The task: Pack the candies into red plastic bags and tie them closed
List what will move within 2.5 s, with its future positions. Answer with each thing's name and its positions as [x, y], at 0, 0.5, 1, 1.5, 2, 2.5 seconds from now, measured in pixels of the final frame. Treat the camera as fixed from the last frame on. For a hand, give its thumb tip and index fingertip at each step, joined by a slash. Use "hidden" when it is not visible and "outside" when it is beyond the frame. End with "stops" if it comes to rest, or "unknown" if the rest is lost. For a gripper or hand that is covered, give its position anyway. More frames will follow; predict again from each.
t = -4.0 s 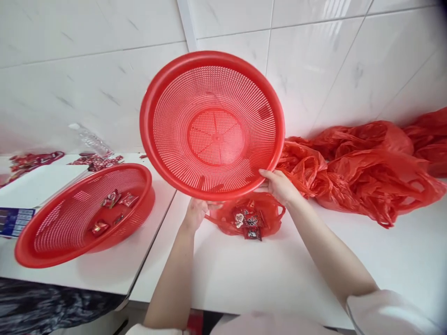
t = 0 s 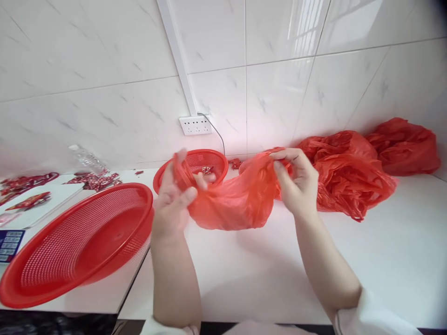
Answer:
small red plastic bag of candies: [232, 201] [229, 222] [231, 206] [236, 205] [236, 212] [239, 201]
left hand: [197, 187]/[192, 156] [242, 191]/[248, 205] [226, 175]/[240, 172] [240, 197]/[246, 190] [229, 183]/[242, 174] [204, 183]/[216, 171]
right hand: [278, 165]/[271, 160] [249, 195]/[239, 183] [265, 175]/[264, 175] [253, 202]/[246, 187] [239, 196]/[232, 193] [281, 157]/[285, 177]

